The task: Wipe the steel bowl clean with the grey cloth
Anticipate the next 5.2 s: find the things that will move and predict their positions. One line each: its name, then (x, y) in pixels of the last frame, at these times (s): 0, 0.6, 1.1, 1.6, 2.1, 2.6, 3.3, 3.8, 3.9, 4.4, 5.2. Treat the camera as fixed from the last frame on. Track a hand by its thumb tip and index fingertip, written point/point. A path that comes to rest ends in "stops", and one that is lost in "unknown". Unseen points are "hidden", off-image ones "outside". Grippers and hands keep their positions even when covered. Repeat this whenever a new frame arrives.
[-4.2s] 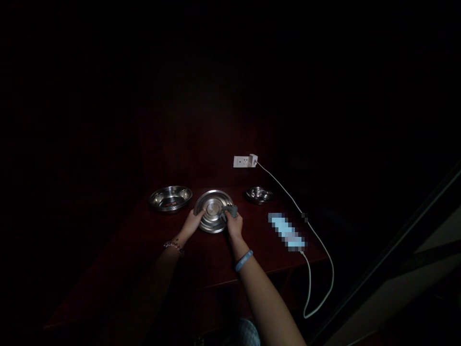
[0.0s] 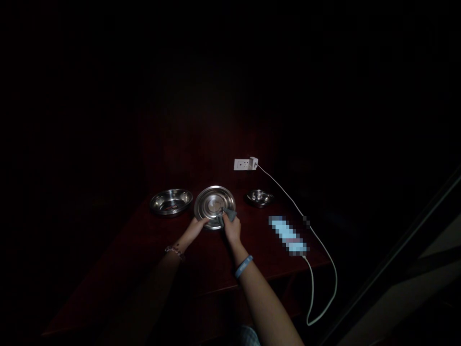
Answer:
left hand: (211, 216)/(209, 207) (204, 210)/(203, 206) (203, 206)/(205, 203) (215, 215)/(214, 205) (209, 217)/(209, 207) (206, 214)/(206, 207) (207, 208)/(204, 200) (191, 201)/(194, 208) (192, 202)/(195, 208) (196, 203)/(196, 207) (192, 205)/(196, 207)

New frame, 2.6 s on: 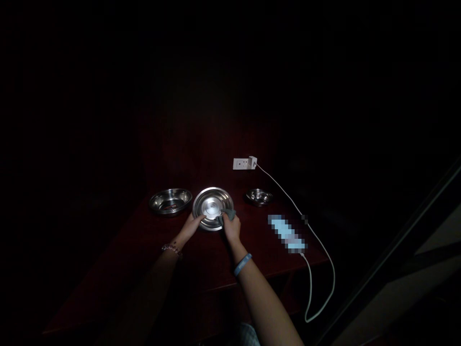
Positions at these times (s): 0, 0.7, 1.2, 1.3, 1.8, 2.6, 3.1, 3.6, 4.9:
left hand: (205, 214)/(206, 206) (206, 207)/(203, 200) (191, 201)/(194, 208) (192, 201)/(194, 208) (195, 202)/(195, 207) (192, 204)/(195, 206) (194, 204)/(195, 206) stops

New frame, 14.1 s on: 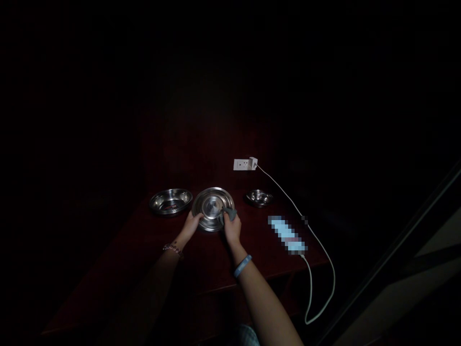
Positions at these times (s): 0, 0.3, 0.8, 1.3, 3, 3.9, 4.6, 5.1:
left hand: (203, 213)/(204, 204) (205, 209)/(205, 204) (215, 217)/(212, 204) unknown

